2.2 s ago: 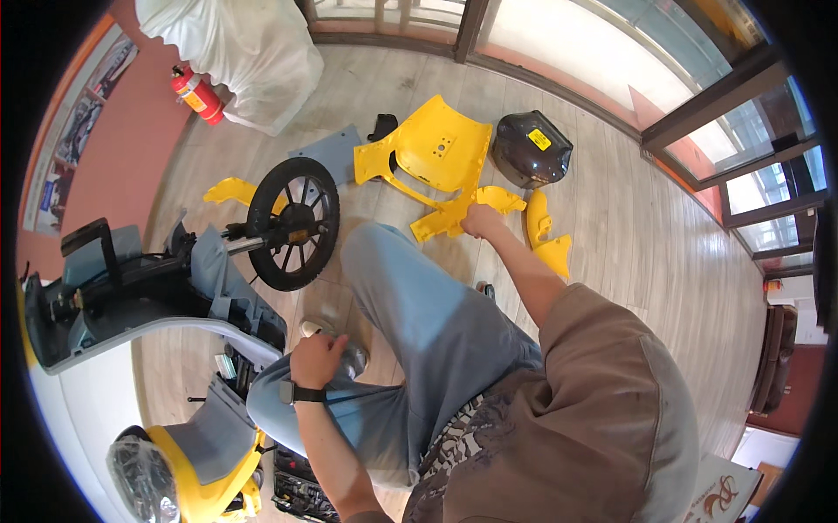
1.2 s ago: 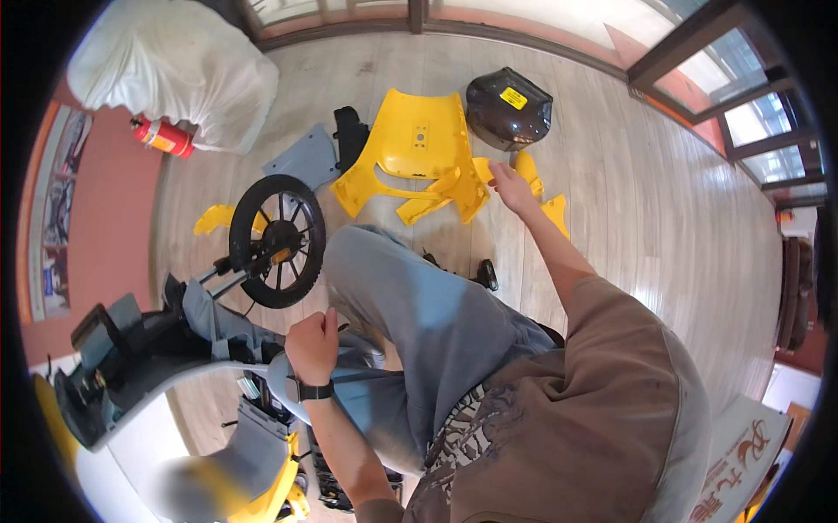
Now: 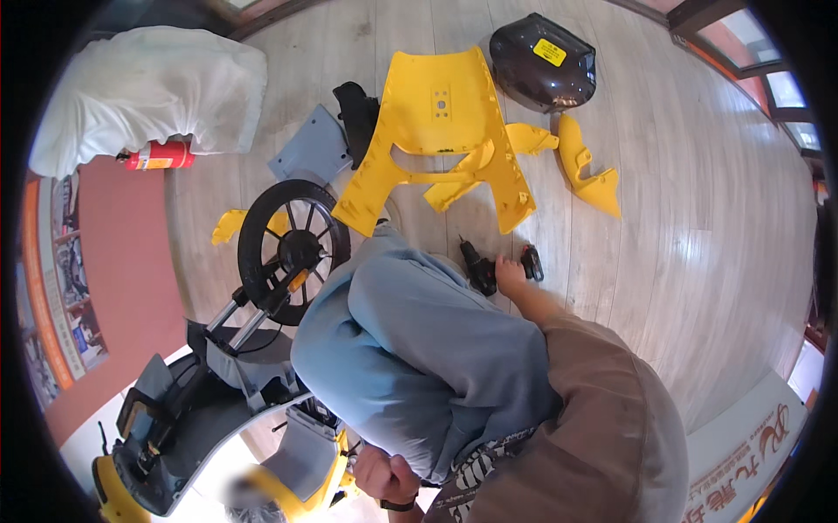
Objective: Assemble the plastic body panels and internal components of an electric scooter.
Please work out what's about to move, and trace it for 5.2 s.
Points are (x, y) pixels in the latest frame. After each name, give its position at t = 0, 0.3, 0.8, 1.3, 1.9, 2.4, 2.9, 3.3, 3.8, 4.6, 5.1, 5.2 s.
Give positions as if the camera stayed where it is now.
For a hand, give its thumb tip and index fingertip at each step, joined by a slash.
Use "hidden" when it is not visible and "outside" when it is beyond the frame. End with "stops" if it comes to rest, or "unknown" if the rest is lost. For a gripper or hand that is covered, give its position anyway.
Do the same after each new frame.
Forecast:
black cordless drill: (492, 271) (511, 267) (668, 255) outside (730, 114) (577, 40) outside (518, 74) (500, 78) outside (679, 62) (672, 64)
black headlight housing with cable: (356, 120) (356, 120) (356, 120) (356, 120) (356, 120) (356, 120) (356, 120) (355, 117) (357, 114) (289, 25) (403, 58) (422, 80)
left hand: (395, 454)/(392, 469) (419, 408)/(405, 435) (458, 357)/(439, 369) (461, 260)/(444, 246) (390, 150)/(376, 151) (365, 155)/(342, 160) (358, 147)/(342, 150) (366, 130)/(340, 131) (378, 129)/(347, 127) (302, 52)/(268, 44) (329, 136)/(352, 59) (334, 153)/(365, 77)
right hand: (499, 274)/(498, 259) (511, 263)/(508, 243) (613, 156)/(611, 151) (602, 169)/(562, 135) (569, 17)/(541, 4) (485, 63)/(479, 61) (534, 109)/(521, 100) (521, 117)/(516, 110) (493, 132)/(490, 119) (504, 69)/(497, 63) (569, 52)/(569, 49) (558, 52)/(562, 52)

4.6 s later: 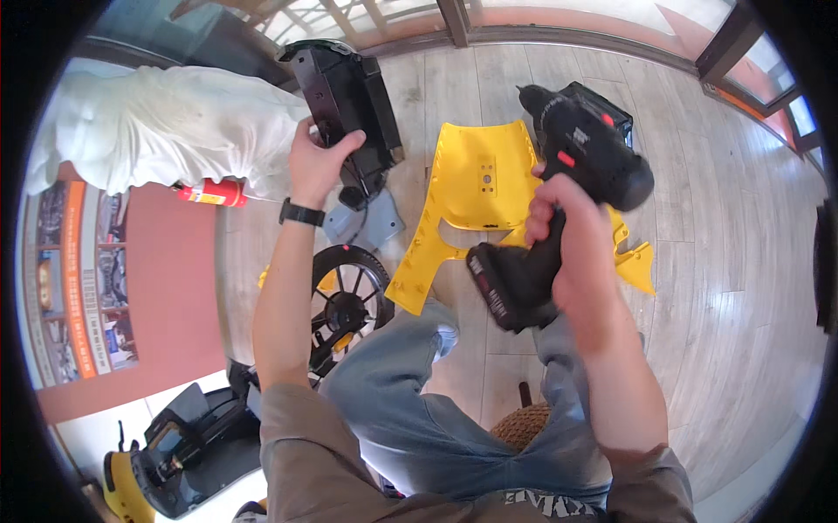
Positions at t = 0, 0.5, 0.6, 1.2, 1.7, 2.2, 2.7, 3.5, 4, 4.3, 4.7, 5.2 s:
black cordless drill: (563, 190) (675, 184) (673, 184) (660, 191) (604, 190) (613, 251) (608, 308) (613, 304) (556, 241) stops
black headlight housing with cable: (347, 118) (444, 199) (458, 221) (455, 250) (480, 224) (479, 217) (474, 216) (468, 222) (464, 228) stops
left hand: (359, 134)/(326, 119) (385, 226)/(407, 160) (388, 242)/(418, 179) (397, 259)/(420, 205) (450, 235)/(462, 193) (465, 268)/(484, 233) (451, 282)/(476, 248) (462, 262)/(476, 237) (461, 272)/(473, 256) (459, 268)/(470, 257) (464, 266)/(475, 257) (465, 265)/(474, 257)
right hand: (543, 184)/(538, 173) (604, 154)/(605, 145) (594, 155)/(598, 149) (583, 140)/(585, 136) (559, 134)/(561, 151) (613, 268)/(624, 249) (613, 324)/(620, 300) (611, 315)/(618, 291) (499, 224)/(493, 223) (487, 234)/(482, 234) (492, 237)/(489, 239) (493, 210)/(492, 208)

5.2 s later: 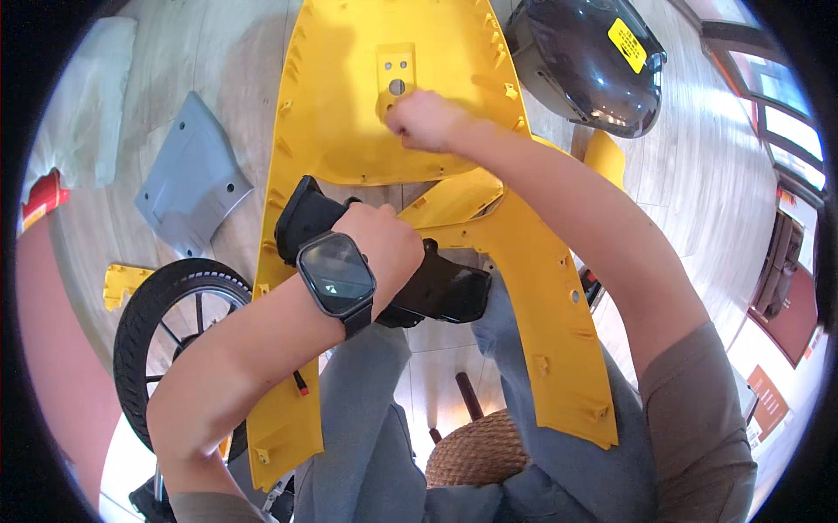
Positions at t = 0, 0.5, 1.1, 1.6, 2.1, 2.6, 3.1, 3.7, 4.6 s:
black headlight housing with cable: (390, 264) (386, 265) (357, 248) (367, 216) (362, 208) (369, 208) (385, 193) (375, 192) (411, 158)
bunch of small black screws: hidden (421, 79) hidden hidden hidden hidden hidden hidden (511, 118)
left hand: (377, 273)/(391, 252) (367, 280)/(386, 249) (311, 274)/(357, 216) (332, 239)/(364, 174) (331, 235)/(357, 169) (343, 231)/(367, 170) (365, 223)/(378, 164) (343, 223)/(368, 160) (388, 136)/(402, 151)
right hand: (411, 137)/(408, 133) (411, 57)/(410, 67) (534, 180)/(540, 191) (490, 112)/(492, 116) (499, 148)/(497, 143) (482, 118)/(471, 102) (482, 118)/(481, 107) (486, 116)/(476, 100) (463, 258)/(470, 153)

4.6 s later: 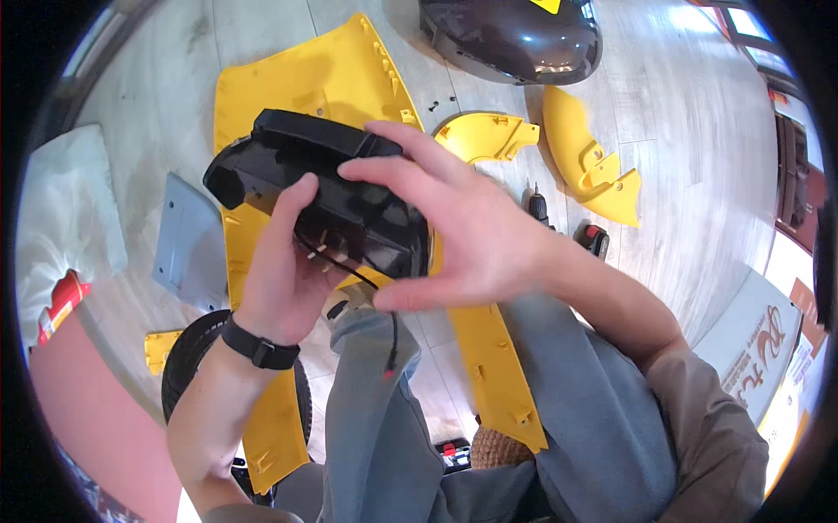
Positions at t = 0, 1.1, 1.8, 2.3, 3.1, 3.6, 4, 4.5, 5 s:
large yellow scooter front panel: (334, 105) (334, 105) (334, 105) (333, 178) (335, 192) (336, 199) (341, 200) (351, 176) (351, 176)
black headlight housing with cable: (327, 190) (363, 240) (364, 223) (358, 211) (359, 242) (360, 255) (361, 257) (349, 249) (362, 200)
left hand: (304, 177)/(335, 178) (330, 280)/(336, 207) (337, 261)/(331, 200) (331, 251)/(323, 192) (332, 281)/(330, 217) (339, 279)/(345, 228) (339, 271)/(350, 229) (326, 254)/(360, 214) (294, 149)/(304, 94)
right hand: (387, 264)/(369, 169) (429, 250)/(404, 201) (440, 227)/(427, 193) (445, 223)/(422, 193) (451, 209)/(421, 189) (462, 249)/(439, 236) (464, 253)/(446, 238) (431, 230)/(426, 200) (412, 202)/(394, 175)

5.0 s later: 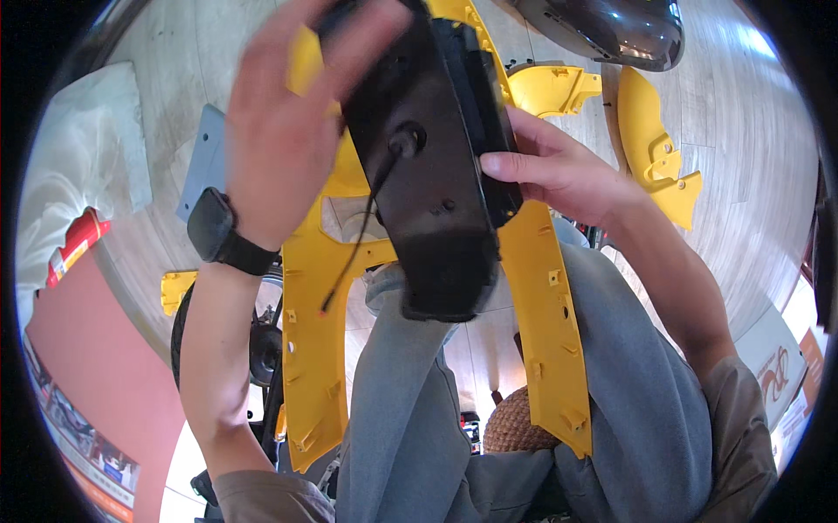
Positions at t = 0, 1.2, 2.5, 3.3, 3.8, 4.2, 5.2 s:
large yellow scooter front panel: (343, 177) (404, 136) (399, 155) (402, 156) (405, 158) (416, 162) (415, 158)
black headlight housing with cable: (426, 150) (420, 187) (419, 209) (423, 206) (418, 217) stops
left hand: (350, 85)/(369, 22) (413, 209)/(420, 157) (423, 232)/(431, 178) (427, 235)/(433, 174) (416, 245)/(432, 186) (413, 254)/(438, 198) (414, 252)/(433, 194)
right hand: (482, 161)/(459, 126) (507, 170)/(517, 153) (521, 161)/(515, 156) (520, 160)/(513, 153) (520, 154)/(531, 122) (521, 173)/(518, 145) (518, 173)/(519, 155)

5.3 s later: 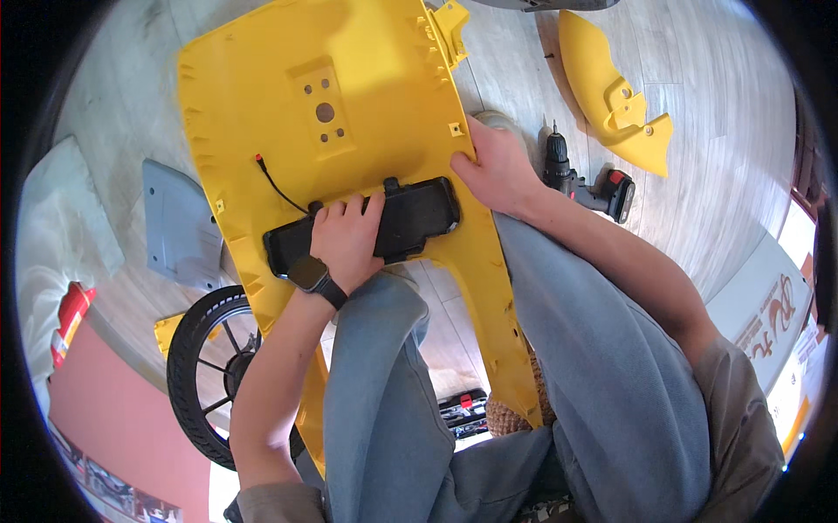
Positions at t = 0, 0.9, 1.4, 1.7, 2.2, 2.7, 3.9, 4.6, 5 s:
black headlight housing with cable: (364, 229) (368, 224) (369, 256) (369, 256) (369, 256) (369, 256) (372, 224) (358, 222) (366, 222)
left hand: (371, 260)/(377, 197) (376, 248)/(386, 184) (276, 314)/(255, 268) (331, 435)/(263, 376) (301, 445)/(260, 422) (349, 426)/(308, 398) (344, 254)/(343, 210) (299, 253)/(305, 199) (303, 258)/(313, 199)
right hand: (456, 153)/(454, 134) (447, 138)/(457, 112) (729, 400)/(748, 381) (633, 479)/(642, 473) (621, 457)/(644, 413) (635, 423)/(642, 407) (616, 191)/(605, 175) (420, 225)/(404, 188) (436, 231)/(409, 186)

